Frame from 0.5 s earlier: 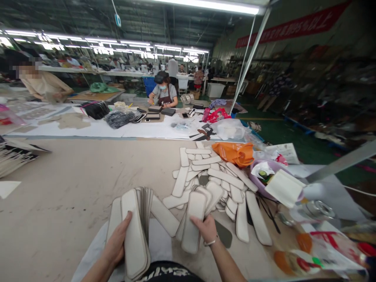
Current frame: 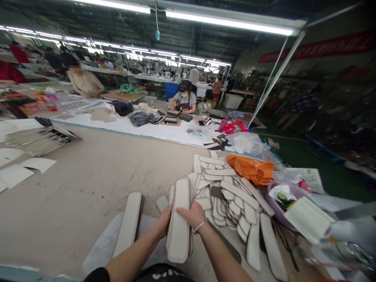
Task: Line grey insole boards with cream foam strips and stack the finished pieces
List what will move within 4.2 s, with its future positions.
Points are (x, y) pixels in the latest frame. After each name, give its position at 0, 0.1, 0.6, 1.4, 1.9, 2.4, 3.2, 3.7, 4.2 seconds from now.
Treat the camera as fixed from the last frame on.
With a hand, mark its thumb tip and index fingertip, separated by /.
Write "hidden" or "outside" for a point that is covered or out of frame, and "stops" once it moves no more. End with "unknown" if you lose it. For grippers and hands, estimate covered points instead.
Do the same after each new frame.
large stack of cream and grey insole boards: (129, 224) (129, 224) (129, 224) (129, 224) (138, 222) (129, 233) (134, 223) (135, 226) (139, 232)
small bunch of cream and grey insole boards: (179, 219) (177, 220) (170, 221) (172, 219) hidden hidden hidden hidden hidden
cream-lined insole board: (162, 204) (162, 204) (162, 204) (162, 204) (162, 204) (168, 216) hidden hidden hidden
grey-backed insole board: (226, 244) (226, 244) (226, 244) (226, 244) (211, 223) hidden hidden hidden hidden
handful of cream-lined insole boards: hidden hidden hidden hidden hidden hidden hidden (193, 193) (187, 213)
left hand: (175, 202)/(183, 207) (171, 200)/(182, 207) (168, 203)/(178, 211) (169, 203)/(176, 210) (134, 205)/(143, 206) (123, 215)/(134, 216) (128, 213)/(135, 211) (129, 212)/(137, 211) (132, 212)/(142, 214)
right hand: (179, 209)/(184, 202) (176, 210)/(182, 202) (186, 182)/(185, 183) (197, 194)/(199, 187) (215, 230)/(215, 231) (168, 227)/(171, 216) unknown

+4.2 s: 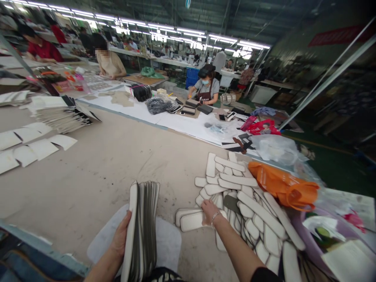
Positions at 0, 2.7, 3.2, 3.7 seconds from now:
handful of cream-lined insole boards: (194, 220) (259, 219) (257, 218) (229, 254)
right hand: (205, 225)/(200, 209) (262, 216)/(282, 219) (262, 216)/(267, 218) (235, 259)/(233, 244)

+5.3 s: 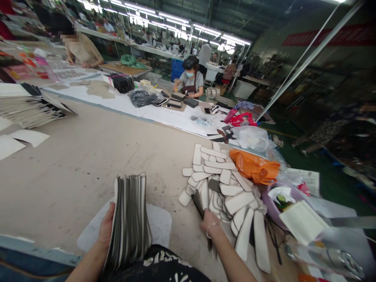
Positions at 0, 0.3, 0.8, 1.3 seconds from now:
large stack of cream and grey insole boards: (129, 221) (132, 222) (133, 214) (143, 218)
handful of cream-lined insole boards: hidden (207, 212) (219, 204) (209, 216)
left hand: (118, 206)/(131, 206) (121, 207)/(133, 204) (122, 204)/(133, 200) (133, 200)/(146, 202)

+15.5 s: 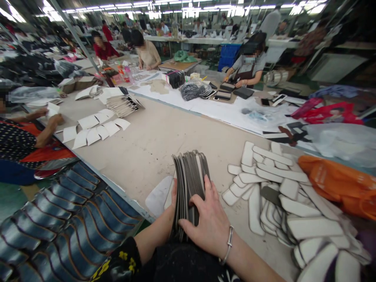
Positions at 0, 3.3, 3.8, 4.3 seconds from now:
large stack of cream and grey insole boards: (190, 192) (222, 158) (202, 146) (200, 147)
right hand: (185, 221)/(191, 206) (219, 165)/(228, 152) (198, 146)/(201, 144) (196, 147)/(202, 150)

